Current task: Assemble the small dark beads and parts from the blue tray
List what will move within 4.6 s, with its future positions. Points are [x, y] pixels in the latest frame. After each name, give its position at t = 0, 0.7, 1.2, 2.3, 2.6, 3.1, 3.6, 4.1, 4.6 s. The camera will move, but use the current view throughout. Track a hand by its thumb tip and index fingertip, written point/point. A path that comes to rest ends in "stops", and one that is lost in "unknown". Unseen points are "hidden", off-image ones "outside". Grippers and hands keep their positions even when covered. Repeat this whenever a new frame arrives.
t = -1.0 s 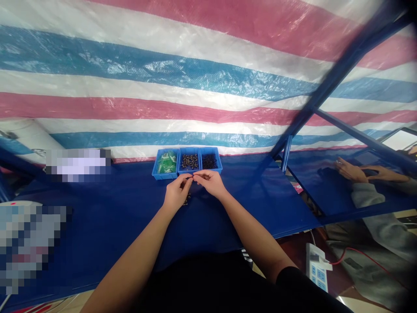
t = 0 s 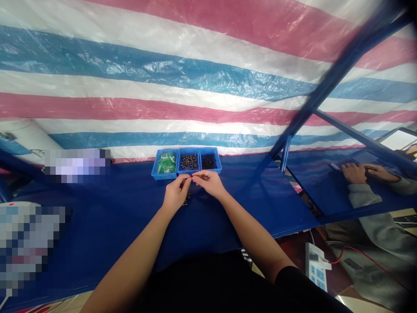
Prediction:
small dark bead part: [192, 177] [192, 177] [192, 176] [192, 176] [191, 176] [192, 176] [191, 176] [191, 176] [197, 171]
right hand: [194, 179]/[192, 176] [194, 178]/[193, 176] [194, 178]/[192, 176] [194, 178]/[192, 175] [193, 179]/[191, 176] [194, 178]/[192, 176] [193, 179]/[192, 174] [193, 179]/[192, 175] [200, 174]/[199, 170]

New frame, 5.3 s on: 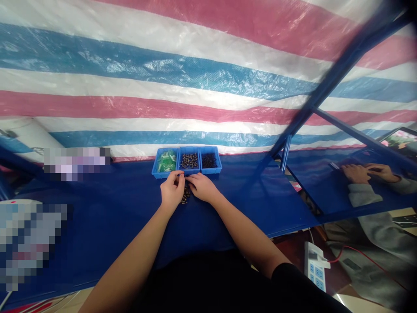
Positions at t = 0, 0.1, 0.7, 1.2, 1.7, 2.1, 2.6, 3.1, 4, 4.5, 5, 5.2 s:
left hand: [183, 176]/[183, 173] [183, 176]/[183, 173] [184, 177]/[185, 175] [190, 181]/[191, 177] stops
right hand: [190, 184]/[184, 179] [191, 184]/[184, 178] [196, 182]/[190, 182] [195, 176]/[193, 174] stops

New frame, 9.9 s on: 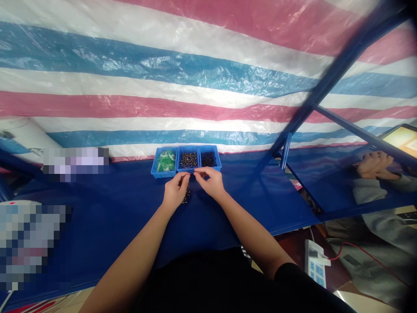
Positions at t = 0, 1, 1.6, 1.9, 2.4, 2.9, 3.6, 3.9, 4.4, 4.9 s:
pile of small dark beads: [186, 197] [186, 197] [186, 197] [183, 196] [188, 184] [193, 185] stops
small dark bead part: hidden hidden hidden hidden hidden [195, 182] [194, 173] stops
left hand: [188, 178]/[189, 176] [181, 176]/[182, 174] [187, 178]/[189, 178] [172, 174]/[175, 173] [179, 176]/[182, 175] [182, 176]/[184, 176] [192, 181]/[192, 178] stops
right hand: [197, 174]/[195, 171] [189, 196]/[189, 192] [193, 187]/[194, 184] [178, 207]/[179, 188] [189, 190]/[193, 181] [197, 185]/[195, 182] [195, 176]/[194, 172] [193, 179]/[192, 174] stops

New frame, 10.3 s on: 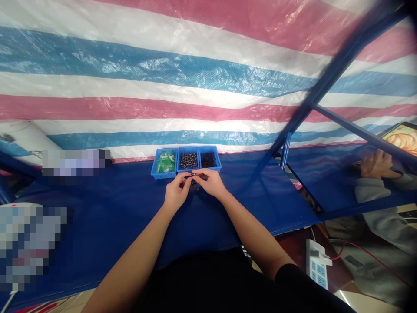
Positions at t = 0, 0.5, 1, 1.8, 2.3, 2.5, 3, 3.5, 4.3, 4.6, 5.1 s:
small dark bead part: [192, 176] [192, 176] [192, 176] [190, 176] [190, 176] [200, 167] hidden hidden hidden hidden hidden
small dark bead part: hidden hidden hidden hidden hidden hidden hidden [197, 189] [191, 177] stops
right hand: [194, 178]/[192, 172] [193, 179]/[190, 174] [194, 179]/[191, 175] [193, 179]/[190, 175] [193, 180]/[190, 175] [203, 171]/[201, 166] [198, 171]/[197, 169] [197, 190]/[197, 190] [194, 180]/[191, 176] stops

